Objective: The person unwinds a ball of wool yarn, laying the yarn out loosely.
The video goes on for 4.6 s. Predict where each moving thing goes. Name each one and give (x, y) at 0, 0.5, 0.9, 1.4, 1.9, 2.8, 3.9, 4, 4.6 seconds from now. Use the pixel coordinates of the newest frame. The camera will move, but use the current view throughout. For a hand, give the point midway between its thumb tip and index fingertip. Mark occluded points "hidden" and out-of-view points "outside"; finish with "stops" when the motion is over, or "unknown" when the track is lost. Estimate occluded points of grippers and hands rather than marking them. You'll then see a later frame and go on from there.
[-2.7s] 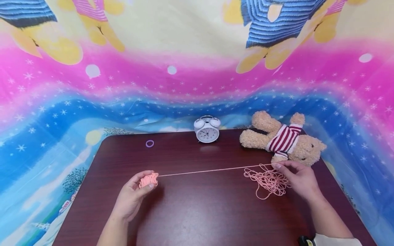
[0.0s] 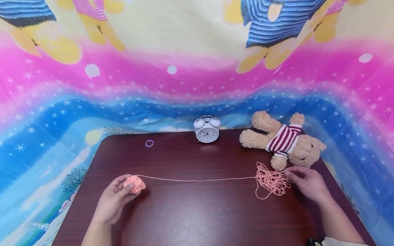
peach ball of wool yarn: (135, 184) (138, 182) (143, 176) (150, 175) (154, 175) (169, 177) (173, 178) (173, 178) (167, 177)
left hand: (130, 180) (137, 175) (140, 174) (147, 173) (152, 172) (168, 173) (172, 174) (171, 175) (166, 175)
right hand: (282, 171) (280, 168) (266, 165) (246, 166) (228, 169) (196, 178) (190, 177) (193, 175) (208, 169)

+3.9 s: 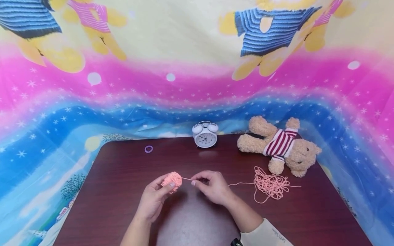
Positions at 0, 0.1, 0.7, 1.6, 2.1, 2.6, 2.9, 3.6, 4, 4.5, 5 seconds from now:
peach ball of wool yarn: (172, 182) (172, 182) (166, 182) (161, 183) (156, 181) (152, 181) (147, 182) (141, 182) (138, 181) stops
left hand: (171, 178) (170, 179) (165, 179) (159, 181) (154, 180) (150, 179) (145, 179) (139, 179) (136, 179) stops
right hand: (188, 180) (192, 179) (206, 173) (227, 165) (243, 163) (262, 166) (273, 166) (294, 166) (301, 167) (303, 169) (288, 175)

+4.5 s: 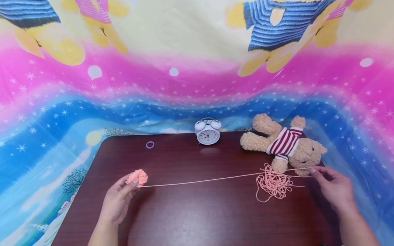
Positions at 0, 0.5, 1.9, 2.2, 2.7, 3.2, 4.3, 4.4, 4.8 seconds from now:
peach ball of wool yarn: (137, 178) (138, 178) (149, 179) (152, 179) (161, 179) (168, 180) (174, 183) stops
left hand: (135, 176) (135, 177) (145, 174) (150, 172) (154, 175) (160, 177) (167, 178) stops
right hand: (307, 169) (292, 174) (257, 169) (245, 171) (227, 173) (202, 177) (181, 181) stops

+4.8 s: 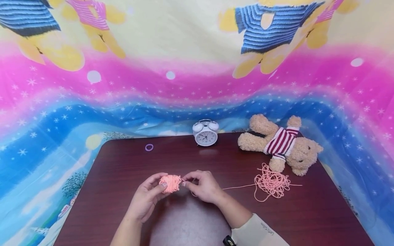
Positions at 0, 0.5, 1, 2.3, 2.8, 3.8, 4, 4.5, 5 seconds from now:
peach ball of wool yarn: (171, 183) (166, 183) (162, 182) (154, 182) (149, 181) (140, 182) (137, 182) (129, 183) (115, 182)
left hand: (164, 179) (160, 179) (156, 178) (148, 177) (144, 177) (135, 177) (132, 178) (123, 179) (108, 179)
right hand: (180, 181) (191, 177) (207, 172) (247, 166) (262, 165) (293, 164) (297, 165) (308, 165) (314, 166)

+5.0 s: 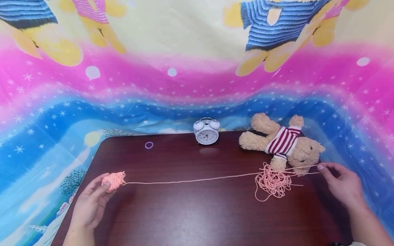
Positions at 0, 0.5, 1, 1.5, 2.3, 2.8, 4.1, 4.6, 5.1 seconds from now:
peach ball of wool yarn: (114, 181) (109, 182) (125, 180) (138, 179) (149, 177) (152, 177) (172, 179) (171, 179) (165, 179)
left hand: (108, 178) (102, 179) (119, 176) (132, 175) (143, 172) (147, 172) (165, 174) (165, 174) (159, 174)
right hand: (316, 166) (310, 167) (285, 168) (270, 172) (259, 162) (253, 163) (183, 178) (183, 180) (193, 176)

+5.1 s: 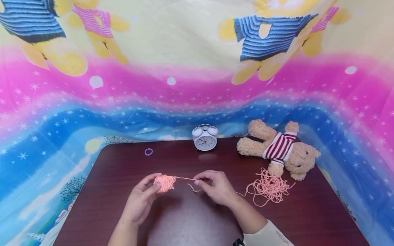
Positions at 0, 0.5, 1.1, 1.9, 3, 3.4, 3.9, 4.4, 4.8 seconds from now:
peach ball of wool yarn: (164, 183) (160, 183) (156, 183) (151, 183) (141, 184) (138, 182) (139, 194) (133, 196) (131, 193)
left hand: (158, 179) (154, 179) (150, 179) (146, 178) (135, 180) (132, 182) (131, 183) stops
right hand: (191, 180) (204, 178) (219, 173) (241, 173) (272, 173) (276, 174) (282, 171) (285, 170) (291, 169)

